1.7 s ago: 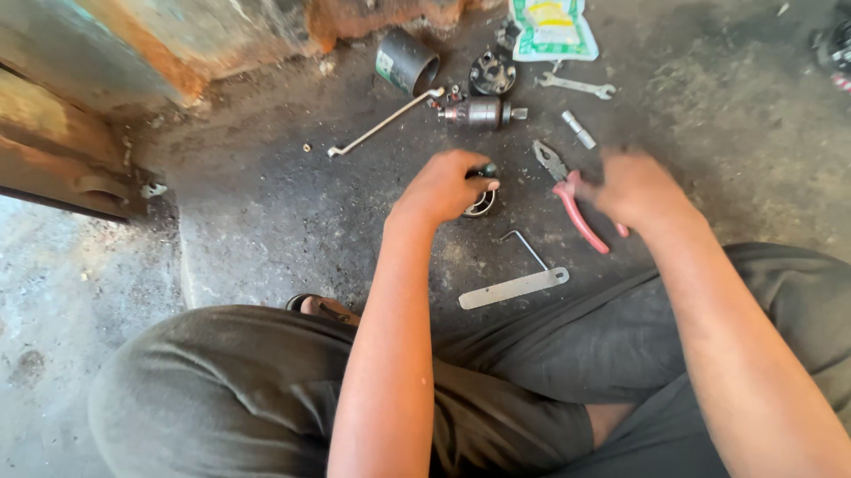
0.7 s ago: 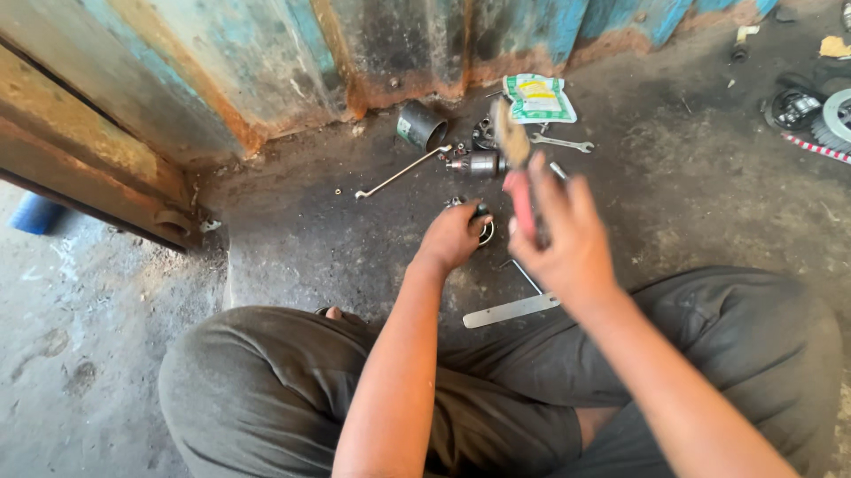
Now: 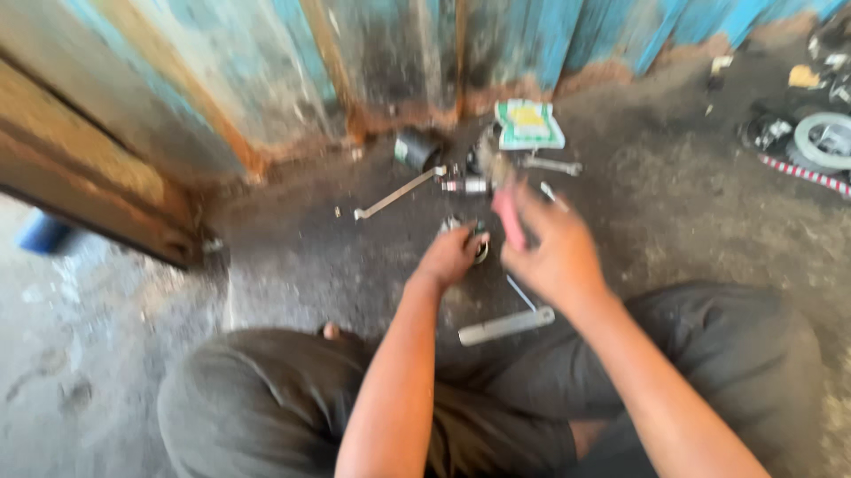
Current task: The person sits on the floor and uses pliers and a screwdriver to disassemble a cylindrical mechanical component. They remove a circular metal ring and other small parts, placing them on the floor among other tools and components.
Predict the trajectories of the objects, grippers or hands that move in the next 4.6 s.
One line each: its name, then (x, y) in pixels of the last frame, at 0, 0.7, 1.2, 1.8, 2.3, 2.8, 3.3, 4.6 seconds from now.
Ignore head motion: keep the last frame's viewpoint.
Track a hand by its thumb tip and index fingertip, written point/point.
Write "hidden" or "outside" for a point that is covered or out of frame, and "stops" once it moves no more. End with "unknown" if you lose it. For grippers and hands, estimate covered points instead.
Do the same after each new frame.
red-handled pliers: (507, 197) (495, 220) (484, 210) (537, 209) (494, 231) (497, 188) (517, 190) (497, 199)
right hand: (511, 244)/(517, 180) (503, 258)/(504, 196) (497, 248)/(499, 189) (508, 248)/(517, 197) (502, 262)/(503, 197) (502, 240)/(510, 169) (501, 236)/(527, 174) (489, 251)/(507, 187)

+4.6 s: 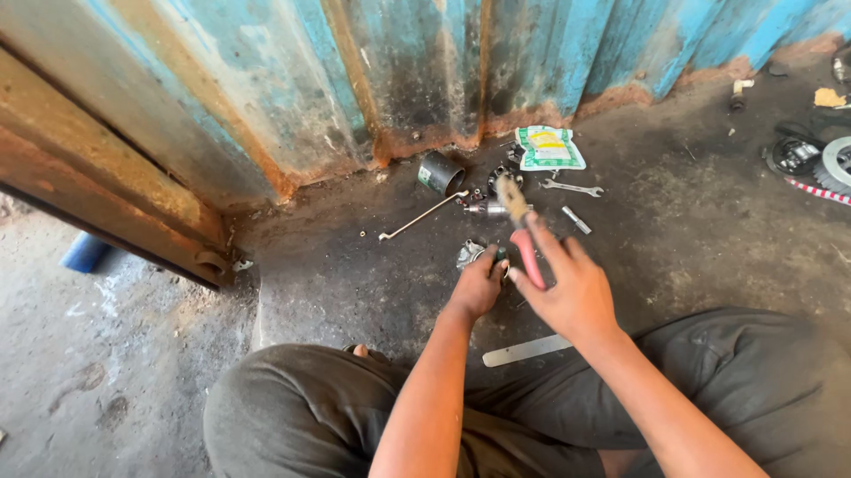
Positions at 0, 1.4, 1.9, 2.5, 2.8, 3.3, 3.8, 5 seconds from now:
red-handled pliers: (521, 228) (529, 235) (528, 238) (517, 239) (557, 215) (522, 243) (544, 211) (564, 245)
right hand: (514, 279)/(531, 216) (525, 279)/(535, 225) (523, 276)/(541, 219) (518, 279)/(528, 220) (532, 257)/(561, 202) (531, 278)/(533, 227) (547, 252)/(552, 191) (551, 246)/(565, 206)

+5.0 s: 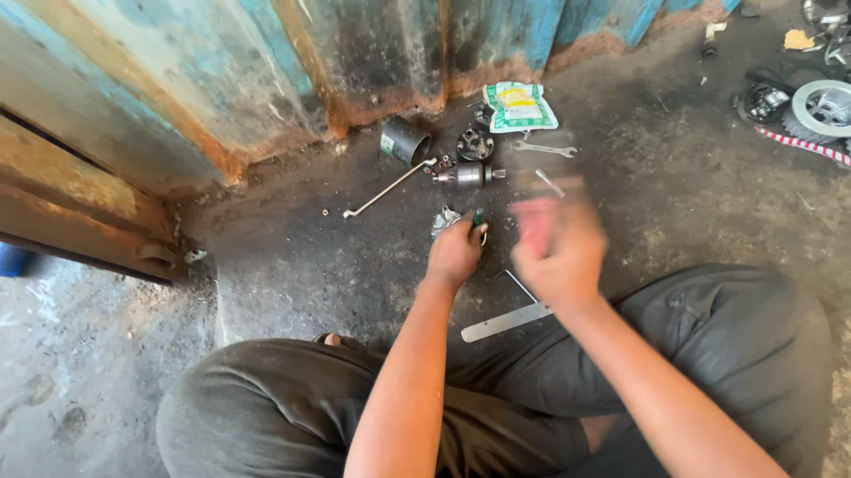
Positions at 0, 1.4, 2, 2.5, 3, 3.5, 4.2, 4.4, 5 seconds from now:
red-handled pliers: (535, 215) (522, 224) (553, 214) stops
small green-handled screwdriver: (477, 218) (476, 216) (471, 217) (476, 212) (480, 206) (552, 194) (487, 212) (485, 212) hidden
left hand: (483, 224)/(477, 214) (479, 225)/(476, 208) (441, 216)/(434, 197) (442, 219)/(438, 199) (488, 243)/(457, 192) (482, 254)/(434, 196) (454, 235)/(428, 188) (436, 222)/(429, 193) (459, 208)/(466, 187)
right hand: (522, 216)/(536, 170) (509, 235)/(530, 181) (555, 251)/(571, 202) (475, 225)/(484, 181) (476, 199)/(487, 201) (571, 168)/(566, 185) (487, 201)/(490, 196) (484, 203)/(488, 198) (482, 216)/(474, 188)

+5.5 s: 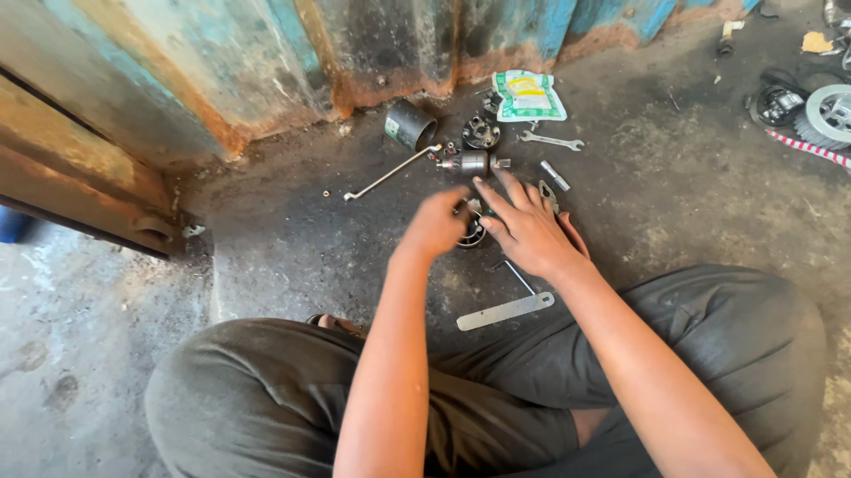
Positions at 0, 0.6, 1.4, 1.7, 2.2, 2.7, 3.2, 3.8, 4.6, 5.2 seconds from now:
red-handled pliers: (561, 216) (561, 216) (532, 194) (483, 227) (491, 225) (485, 215) (489, 189) (505, 226) (548, 121) (497, 190)
left hand: (474, 206)/(470, 186) (484, 220)/(473, 211) (485, 223)/(470, 208) (473, 217)/(466, 205) (478, 221)/(472, 213) (480, 223)/(472, 222) (484, 227)/(482, 220) (480, 229)/(473, 225) stops
right hand: (486, 225)/(479, 184) (552, 252)/(586, 229) (533, 205)/(523, 174) (493, 260)/(476, 206) (496, 264)/(486, 205) (492, 254)/(489, 191) (496, 235)/(501, 177) (505, 240)/(507, 214) (539, 191)/(566, 106) (504, 231)/(514, 169)

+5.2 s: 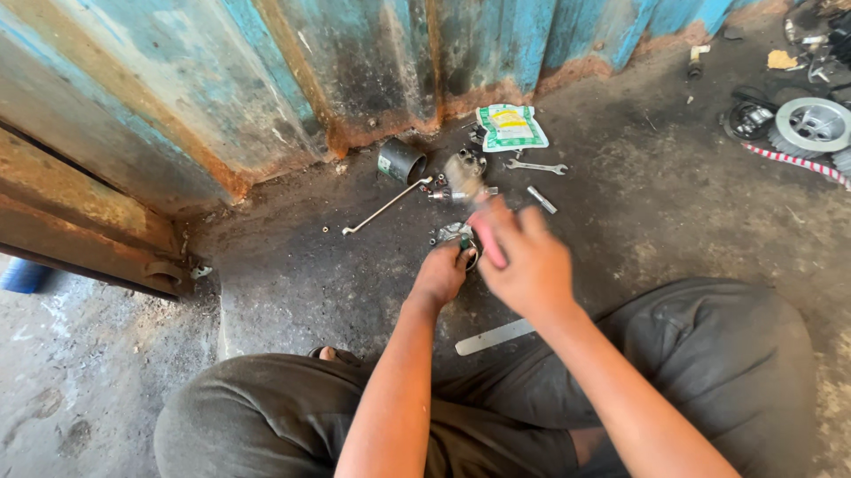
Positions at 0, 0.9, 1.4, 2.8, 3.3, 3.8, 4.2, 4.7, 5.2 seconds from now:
red-handled pliers: (479, 216) (470, 249) (463, 235) (513, 208) (478, 247) (496, 219) (487, 216) (488, 216) (483, 242)
left hand: (472, 252)/(468, 252) (470, 268)/(472, 257) (472, 255)/(480, 233) (483, 259)/(478, 246) (481, 260)/(484, 252) (482, 259)/(479, 251) (482, 258)/(480, 255) (485, 258)/(478, 248) (482, 250)/(480, 246)
right hand: (488, 253)/(492, 197) (478, 279)/(471, 227) (476, 276)/(463, 223) (501, 244)/(529, 197) (490, 286)/(479, 223) (500, 253)/(501, 208) (493, 260)/(499, 201) (486, 258)/(497, 196) (504, 287)/(486, 228)

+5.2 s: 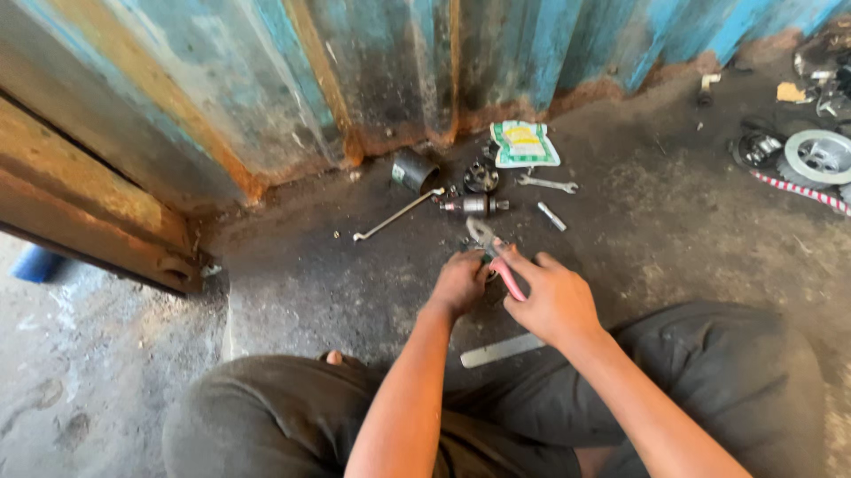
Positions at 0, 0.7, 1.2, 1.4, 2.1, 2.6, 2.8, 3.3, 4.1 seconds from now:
red-handled pliers: (496, 258) (492, 266) (544, 258) (532, 250) stops
small green-handled screwdriver: hidden hidden (490, 261) (496, 262) (513, 265) (522, 245) (528, 234) (485, 253) hidden
round silver metal motor housing: (484, 264) (484, 264) (492, 260) (488, 266) (491, 264) (488, 266) (485, 253) (504, 177) (523, 153)
left hand: (490, 266)/(487, 262) (486, 271)/(487, 259) (492, 287)/(493, 243) (494, 300)/(483, 239) (494, 295)/(486, 238) (493, 298)/(482, 240) (490, 282)/(477, 233) (517, 208)/(491, 140) (545, 199)/(467, 114)
right hand: (514, 302)/(499, 244) (503, 309)/(494, 245) (529, 277)/(553, 229) (487, 267)/(486, 236) (523, 254)/(522, 258) (539, 239)/(537, 242) (544, 228)/(543, 231) (551, 196)/(527, 196) (555, 179)/(538, 149)

